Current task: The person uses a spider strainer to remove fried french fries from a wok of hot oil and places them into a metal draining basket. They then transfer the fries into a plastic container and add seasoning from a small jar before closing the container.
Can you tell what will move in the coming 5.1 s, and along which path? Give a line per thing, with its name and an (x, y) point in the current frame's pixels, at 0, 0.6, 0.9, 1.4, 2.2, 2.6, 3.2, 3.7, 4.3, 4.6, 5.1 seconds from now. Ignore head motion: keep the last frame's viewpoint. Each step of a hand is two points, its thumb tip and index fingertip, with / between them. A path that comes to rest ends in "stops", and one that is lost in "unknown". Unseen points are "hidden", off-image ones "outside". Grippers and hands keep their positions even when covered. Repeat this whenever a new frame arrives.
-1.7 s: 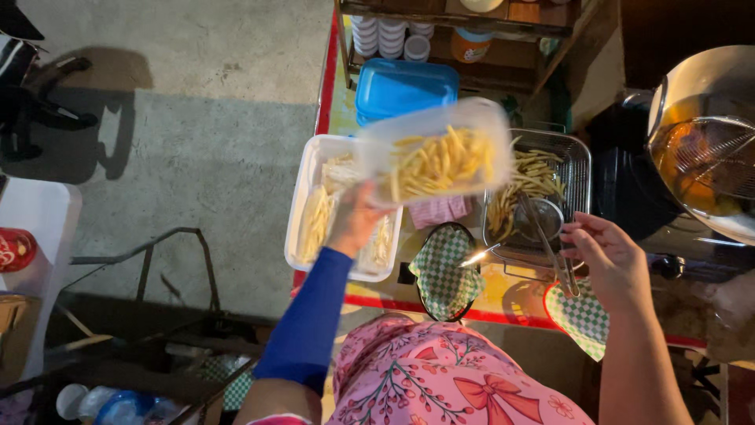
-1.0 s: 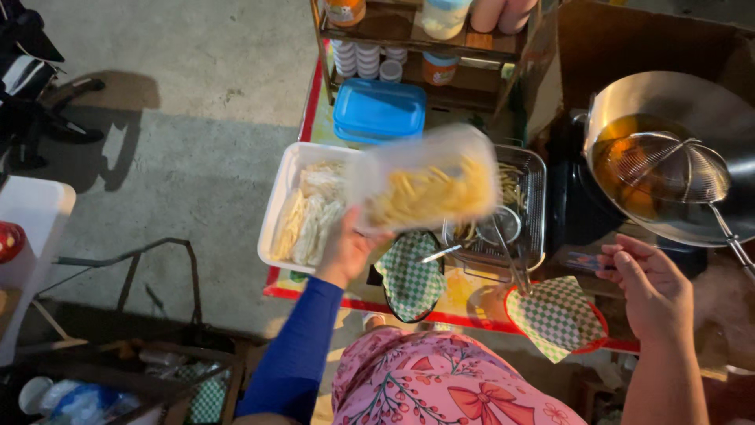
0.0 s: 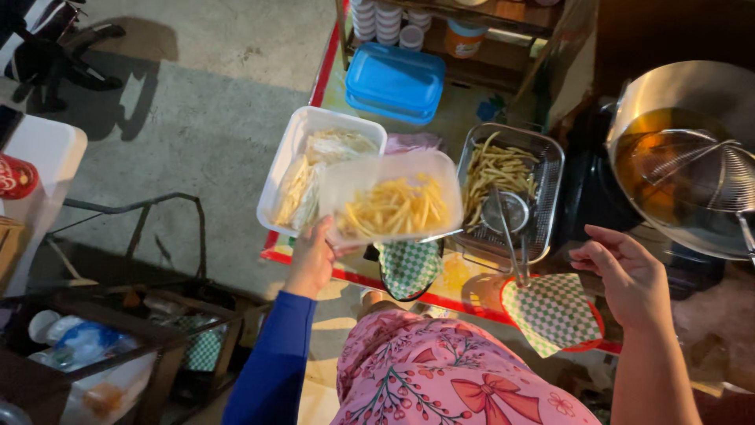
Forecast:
small clear plastic container of fries: (390, 201) (386, 159) (390, 153) stops
blue rectangular lid: (395, 78) (395, 78) (395, 78) (404, 99) (496, 119) (487, 112) (478, 95) stops
blue rectangular lid: (392, 97) (392, 97) (392, 97) (395, 108) (382, 93) (379, 93) (365, 71) stops
small jar of pale yellow seasoning: outside outside outside outside outside outside hidden hidden outside outside (401, 106)
round light blue jar lid: hidden hidden hidden outside hidden hidden hidden hidden outside outside (437, 114)
left hand: (330, 223)/(339, 220) (368, 179)/(364, 172) (343, 160)/(339, 157) (350, 104)/(349, 94) (343, 94)/(343, 92) (340, 96)/(337, 91) (309, 124)/(310, 114) (306, 186)/(302, 197) (305, 197)/(293, 158) (314, 153)/(297, 121) (364, 91)/(386, 81)
right hand: (591, 246)/(586, 231) (464, 166)/(464, 161) (441, 130)/(443, 129) (447, 125)/(449, 132) (544, 142)/(542, 150) (472, 144)/(483, 131) (479, 125)/(481, 121) (528, 210)/(535, 206) outside outside (373, 94)/(395, 44)

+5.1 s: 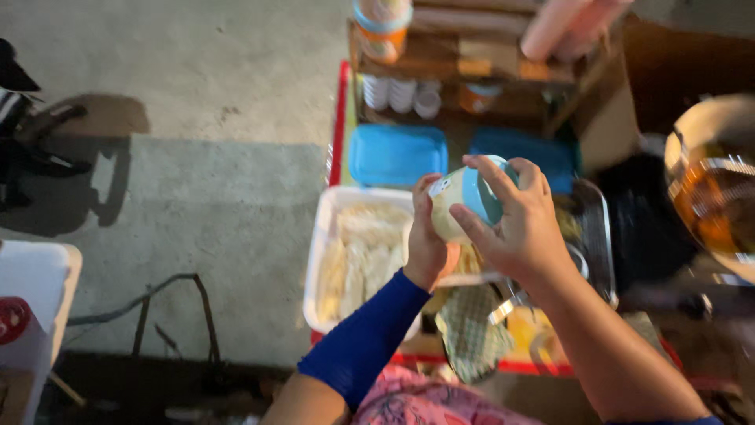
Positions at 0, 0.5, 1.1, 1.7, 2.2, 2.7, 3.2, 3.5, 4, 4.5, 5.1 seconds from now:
small jar of pale yellow seasoning: (465, 203) (533, 364) (566, 363) (567, 347) (525, 308) (467, 265) (371, 233) (363, 247) (393, 257) (493, 315) (533, 381)
round light blue jar lid: (490, 191) (576, 388) (582, 323) (569, 299) (524, 262) (465, 222) (359, 200) (352, 217) (381, 227) (583, 366) (584, 423)
small white plastic spoon: hidden hidden hidden hidden (551, 340) (501, 286) (464, 247) (458, 250) (504, 252) (497, 320) hidden
left hand: (419, 191)/(436, 173) (515, 309)/(543, 347) (545, 323)/(568, 319) (541, 318)/(544, 294) (493, 279)/(501, 260) (425, 241)/(439, 228) (325, 230)/(342, 209) (316, 245)/(334, 223) (345, 254)/(364, 232) (467, 290)/(518, 301) (492, 301)/(536, 323)
right hand: (453, 214)/(470, 157) outside/(571, 418) (607, 416)/(615, 400) (624, 397)/(627, 388) (559, 348)/(554, 340) (530, 302)/(528, 299) (489, 262)/(490, 258) (484, 261)/(486, 255) (532, 266)/(532, 265) (589, 382)/(577, 271) outside/(519, 393)

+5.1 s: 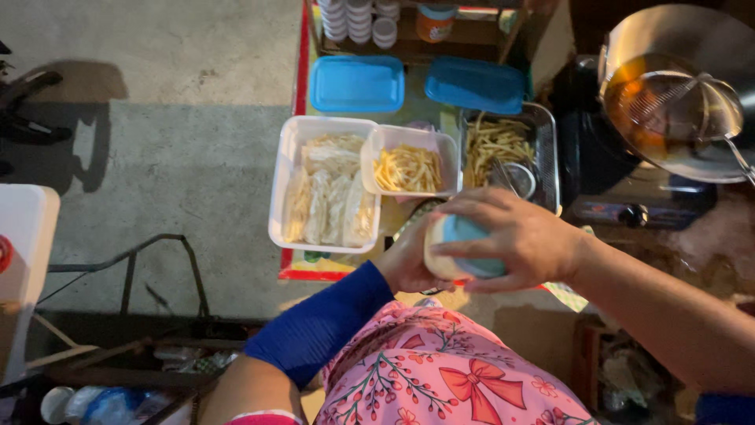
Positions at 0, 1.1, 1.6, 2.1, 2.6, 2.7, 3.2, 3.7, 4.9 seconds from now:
small clear plastic container of fries: (410, 162) (410, 162) (420, 161) (391, 151) (384, 161) (383, 162) (373, 163) (429, 215) (587, 263)
blue rectangular lid: (475, 85) (475, 85) (502, 110) (450, 119) (394, 169) (396, 172) (382, 169) (434, 219) (568, 250)
small jar of pale yellow seasoning: (458, 247) hidden outside stops
round light blue jar lid: (478, 244) hidden outside stops
left hand: (436, 201)/(476, 221) (390, 179)/(373, 172) (398, 175)/(387, 178) (357, 167)/(350, 170) (331, 174)/(330, 180) (331, 176)/(330, 180) (331, 168)/(330, 175) (382, 179)/(368, 191) (504, 225)/(493, 231)

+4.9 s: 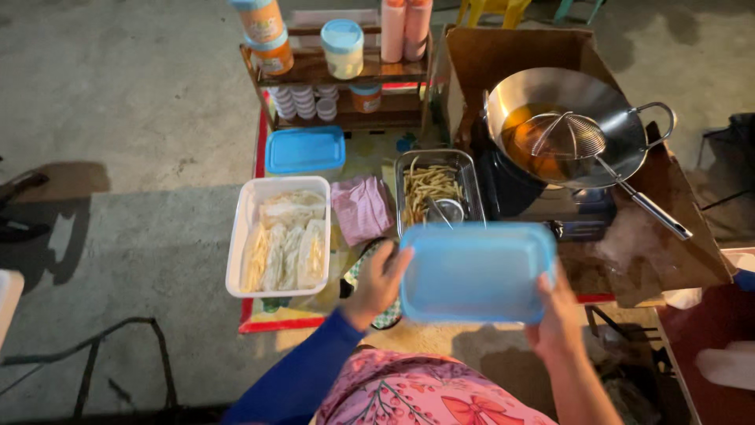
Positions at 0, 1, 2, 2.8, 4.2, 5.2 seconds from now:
small clear plastic container of fries: (477, 276) (492, 240) (316, 219) (262, 202) (482, 223) (428, 251)
blue rectangular lid: (477, 273) (508, 237) (320, 205) (295, 138) (324, 147) (324, 147)
black oval basket with green checkered paper: (372, 281) (372, 281) (372, 281) (372, 281) (377, 274) (370, 308)
left hand: (408, 254)/(404, 262) (364, 243)/(400, 250) (269, 222)/(319, 213) (221, 210)/(263, 201) (353, 290)/(354, 301) (337, 331)/(336, 332)
right hand: (556, 277)/(546, 261) (542, 252)/(522, 241) (337, 248)/(333, 218) (329, 155)/(329, 144) (535, 238)/(533, 212) (492, 260)/(491, 211)

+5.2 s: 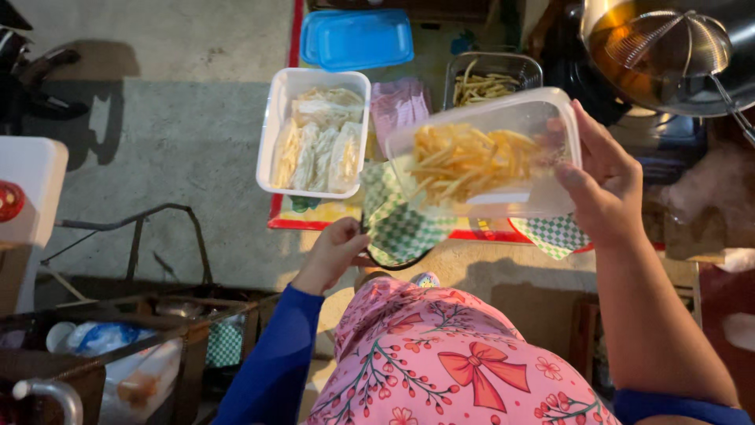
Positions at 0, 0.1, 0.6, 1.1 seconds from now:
small clear plastic container of fries: (484, 156) (478, 153) (502, 136) (537, 117)
black oval basket with green checkered paper: (403, 218) (412, 215) (446, 177) (468, 162)
left hand: (367, 238)/(366, 238) (378, 231)/(375, 233) (419, 198)/(413, 202) (436, 193)/(431, 196)

